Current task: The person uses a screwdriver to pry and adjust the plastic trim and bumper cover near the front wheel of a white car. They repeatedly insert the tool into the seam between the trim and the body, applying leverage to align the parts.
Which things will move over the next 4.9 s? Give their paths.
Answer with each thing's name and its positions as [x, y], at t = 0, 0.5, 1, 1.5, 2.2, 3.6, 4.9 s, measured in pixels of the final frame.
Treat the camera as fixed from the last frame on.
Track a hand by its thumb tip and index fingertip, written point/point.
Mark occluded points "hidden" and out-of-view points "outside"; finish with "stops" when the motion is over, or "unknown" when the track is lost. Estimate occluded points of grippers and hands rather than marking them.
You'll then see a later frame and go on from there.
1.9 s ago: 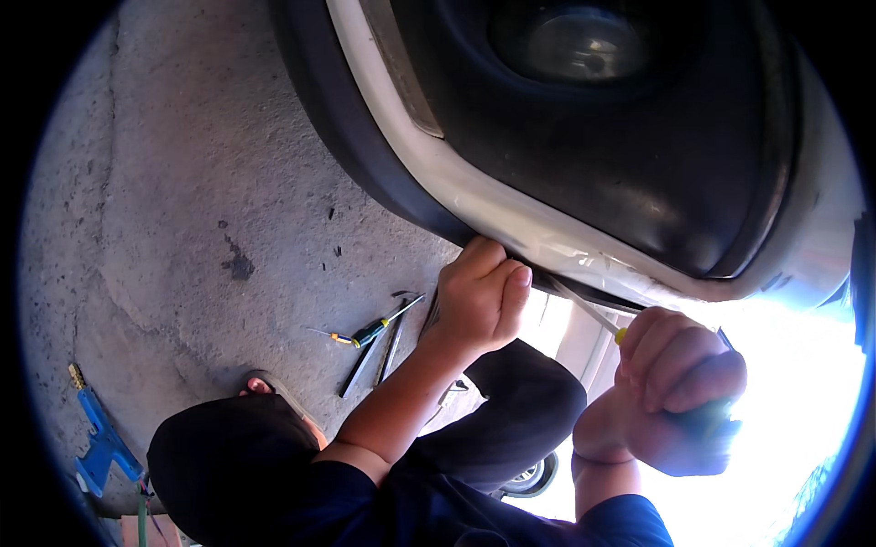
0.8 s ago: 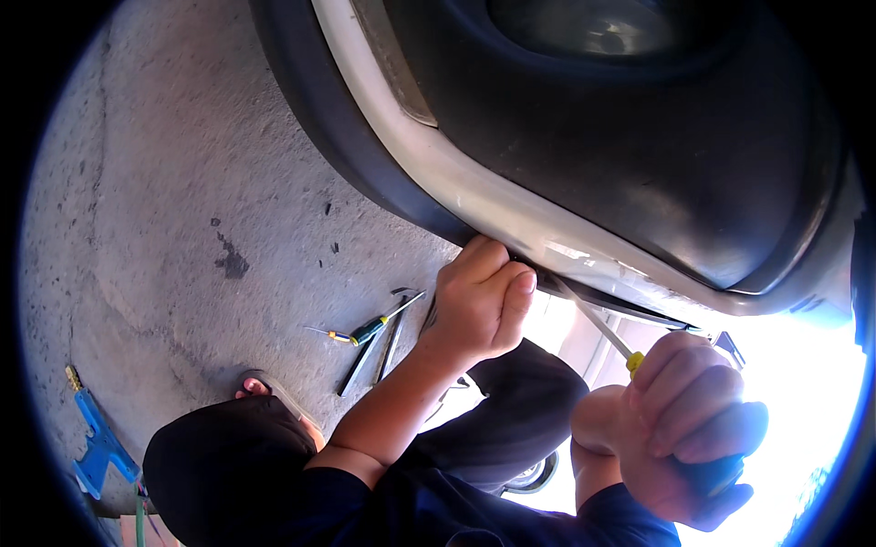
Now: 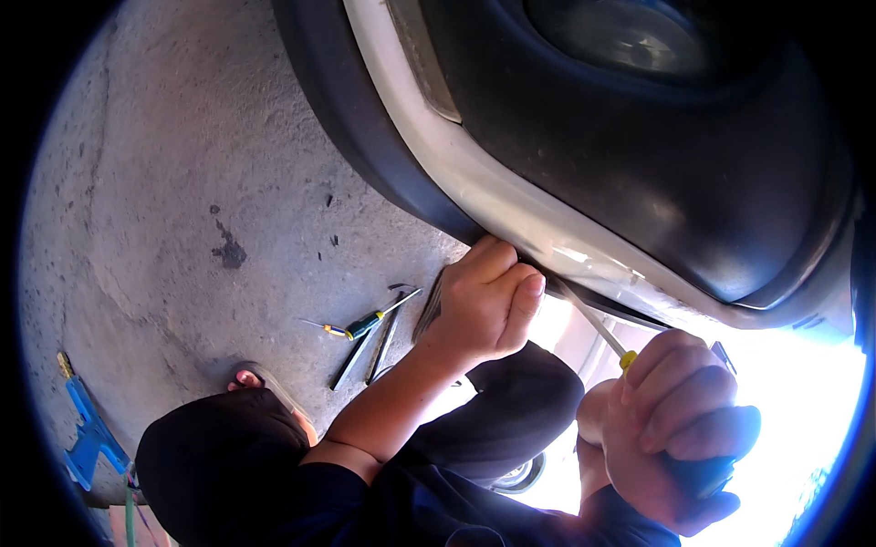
green and yellow flathead screwdriver: [628, 361] [631, 352] [654, 419] [665, 432] [653, 376] [632, 368] [629, 365]
scuffed black plastic bumper trim: [586, 297] [589, 302] [561, 294] [560, 294] [588, 303] [587, 305] [578, 297]
right hand: [714, 500]/[670, 444] [719, 491]/[675, 428] [651, 473]/[632, 431] [694, 489]/[639, 435] [730, 512]/[691, 466] [674, 543]/[652, 454] [682, 508]/[654, 466]

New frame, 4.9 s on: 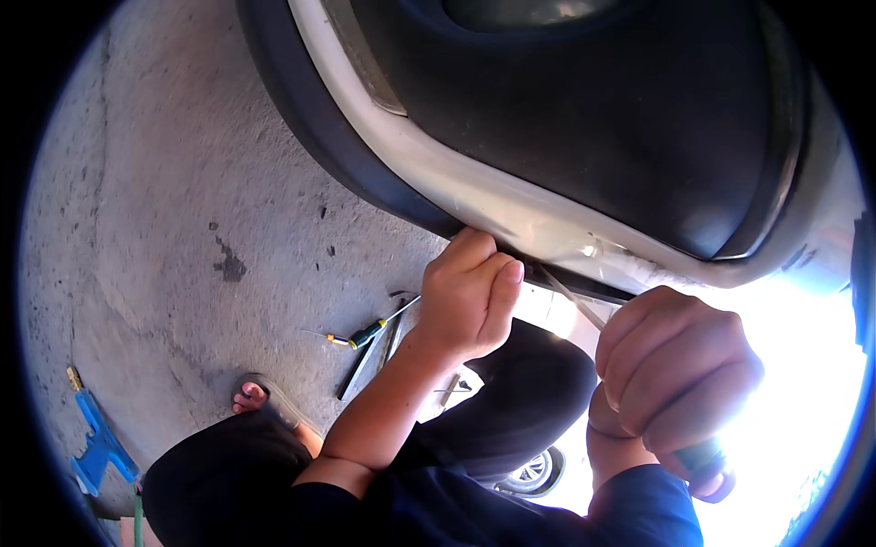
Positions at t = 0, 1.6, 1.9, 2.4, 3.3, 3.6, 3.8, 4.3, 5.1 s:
green and yellow flathead screwdriver: [609, 335] [509, 342] [564, 312] [505, 297] [534, 258] [576, 290] [609, 323] [617, 345] [608, 352]
scuffed black plastic bumper trim: [568, 282] [615, 253] [615, 253] [491, 108] [576, 122] [573, 115] [576, 145] [641, 292] [637, 258]
left hand: [515, 260]/[511, 270] [484, 341]/[483, 284] [642, 288]/[680, 288] [474, 145]/[412, 98] [476, 222]/[421, 191] [475, 204]/[429, 177] [477, 242]/[461, 213] [654, 305]/[693, 288] [620, 248]/[685, 271]
right hand: [685, 492]/[650, 446] [504, 368]/[497, 340] [598, 289]/[603, 261] [547, 266]/[543, 228] [541, 248]/[538, 252] [584, 276]/[581, 278] [610, 313]/[608, 316] [611, 350]/[612, 357] [626, 337]/[620, 341]

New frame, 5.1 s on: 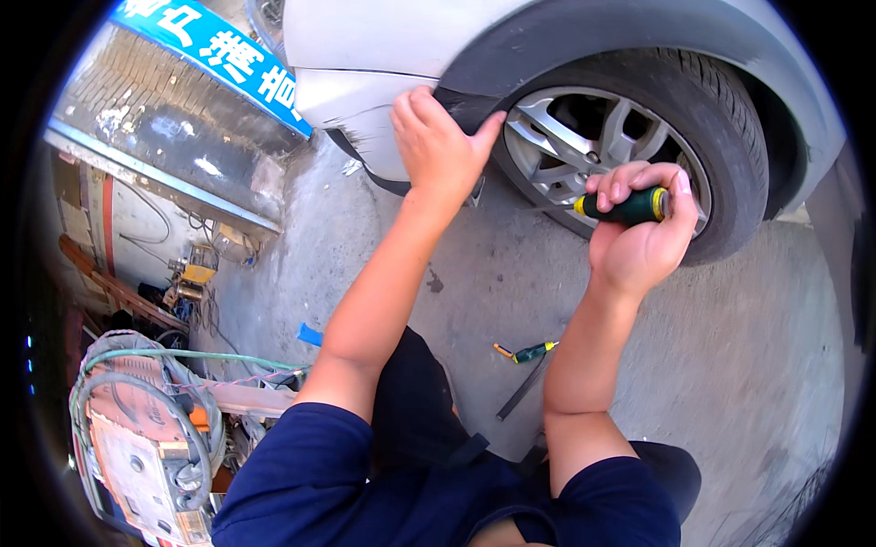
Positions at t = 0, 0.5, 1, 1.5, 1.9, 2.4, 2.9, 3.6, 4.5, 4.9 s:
green and yellow flathead screwdriver: [586, 205] [543, 196] [535, 203] [522, 235] [480, 283] [443, 276] [435, 277] [427, 267] [481, 236] [480, 224]
scuffed black plastic bumper trim: [463, 112] [432, 127] [432, 127] [432, 127] [432, 127] [432, 127] [432, 127] [432, 127] [432, 125] [389, 125]
left hand: [497, 116]/[426, 86] [396, 153]/[385, 156] [407, 190]/[429, 211] [466, 197]/[483, 213] [465, 212]/[477, 239] [443, 202]/[448, 232] [443, 201]/[444, 231] [443, 195]/[440, 217] [486, 226]/[495, 197] [451, 200]/[442, 180]
right hand: [681, 179]/[639, 185] [594, 175]/[584, 183] [587, 198]/[581, 202] [565, 248]/[553, 242] [470, 301]/[470, 299] [427, 281]/[431, 292] [418, 283]/[425, 294] [413, 274]/[418, 283] [481, 248]/[482, 237] [481, 233]/[482, 221]

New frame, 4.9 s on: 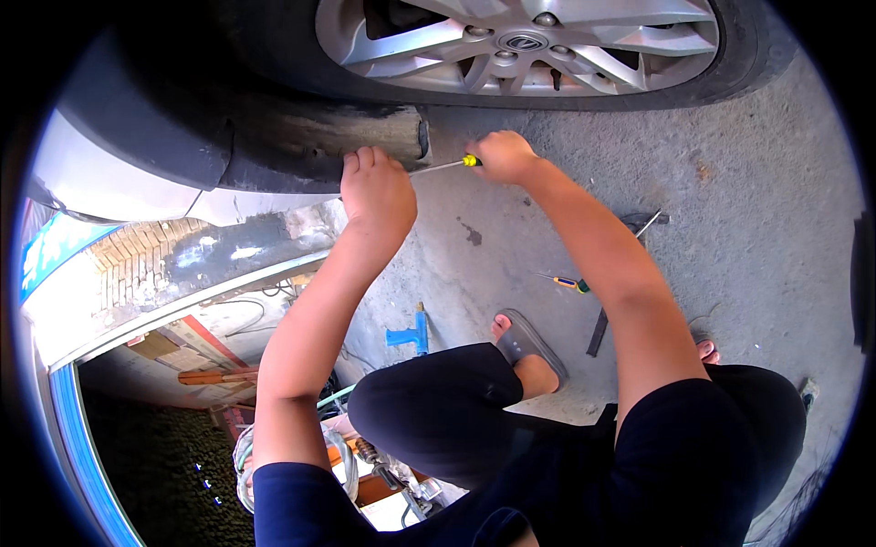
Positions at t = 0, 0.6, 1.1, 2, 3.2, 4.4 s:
green and yellow flathead screwdriver: [469, 161] [466, 144] [473, 228] [455, 238] [440, 250] [462, 211]
scuffed black plastic bumper trim: [287, 171] [289, 169] [287, 157] [306, 149] [278, 178] [289, 174]
left hand: [399, 180]/[379, 167] [396, 184]/[387, 179] [396, 176]/[393, 171] [405, 178]/[399, 162] [419, 213]/[416, 187] [384, 212]/[376, 205]
right hand: [476, 171]/[471, 156] [477, 151]/[475, 141] [463, 249]/[478, 245] [433, 265]/[451, 275] [419, 263]/[438, 274] [453, 224]/[460, 215]

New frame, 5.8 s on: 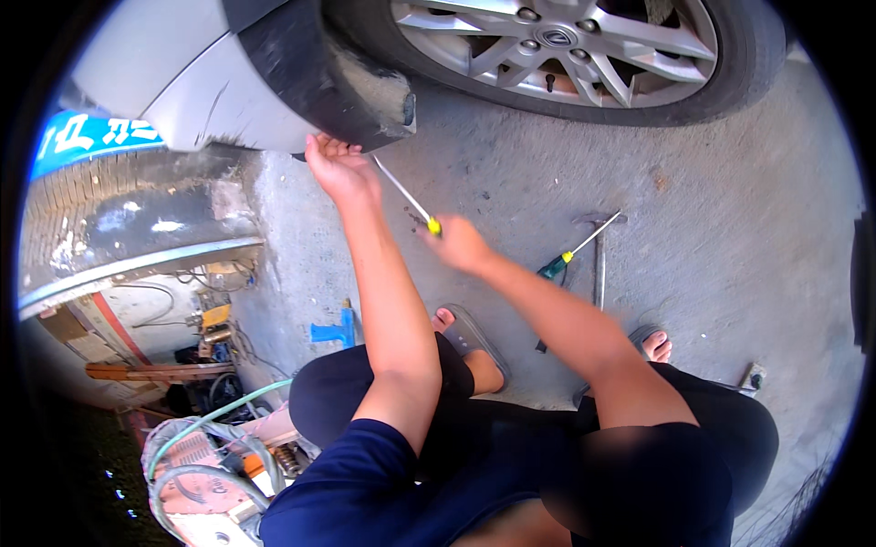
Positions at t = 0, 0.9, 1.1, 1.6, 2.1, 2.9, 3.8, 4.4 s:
green and yellow flathead screwdriver: [433, 224] [499, 165] stops
scuffed black plastic bumper trim: [301, 89] [366, 72] [365, 75] [363, 91] [368, 92] [364, 85] [387, 91] [410, 80]
left hand: [304, 139]/[326, 130] [349, 124]/[374, 124] [348, 125]/[368, 124] [354, 132]/[378, 135] [352, 135]/[366, 135] [362, 139]/[384, 135] [334, 170]/[360, 146] [342, 182]/[368, 180]
right hand: [416, 234]/[435, 239] [424, 84]/[409, 64] [423, 82]/[414, 69] [447, 81]/[445, 68] [471, 97]/[470, 74] [460, 98]/[456, 85] [471, 99]/[481, 78] [480, 77]/[486, 70]

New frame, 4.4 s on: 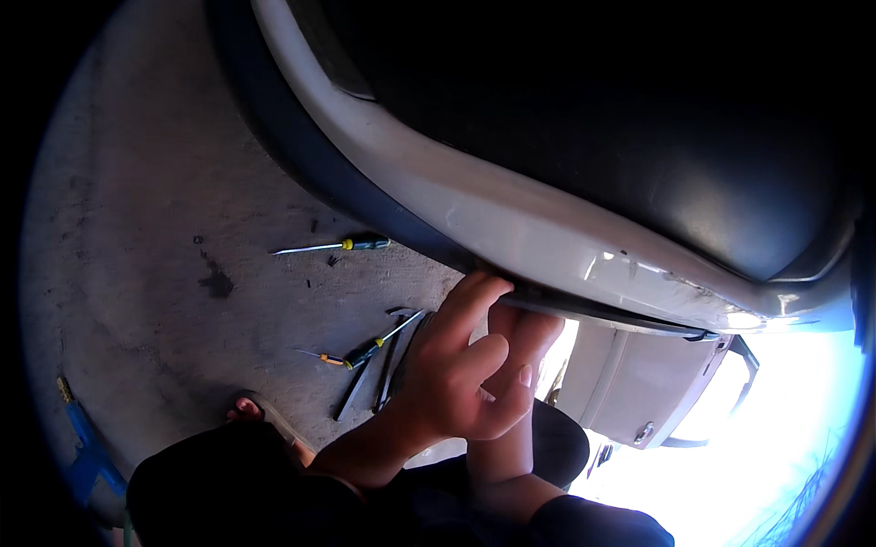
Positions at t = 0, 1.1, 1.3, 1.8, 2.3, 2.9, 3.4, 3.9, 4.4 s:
green and yellow flathead screwdriver: [346, 245] [346, 245] [346, 245] [346, 245] [346, 245] [346, 245] [315, 229] [339, 236] [489, 298]
scuffed black plastic bumper trim: [589, 312] [635, 300] [655, 318] stops
left hand: [517, 368]/[490, 349] [689, 493]/[682, 462] [703, 385]/[710, 387] [491, 370]/[499, 364] [473, 383]/[474, 374] [385, 416]/[360, 396] [416, 404]/[392, 380] [422, 392]/[402, 375] [481, 365]/[475, 353]
right hand: [551, 283]/[539, 261] [483, 222]/[484, 208] [521, 226]/[535, 206] [641, 283]/[668, 266] [653, 274]/[666, 271] [492, 209]/[512, 187] [328, 226]/[321, 209] [356, 231]/[353, 212] [499, 263]/[477, 248]

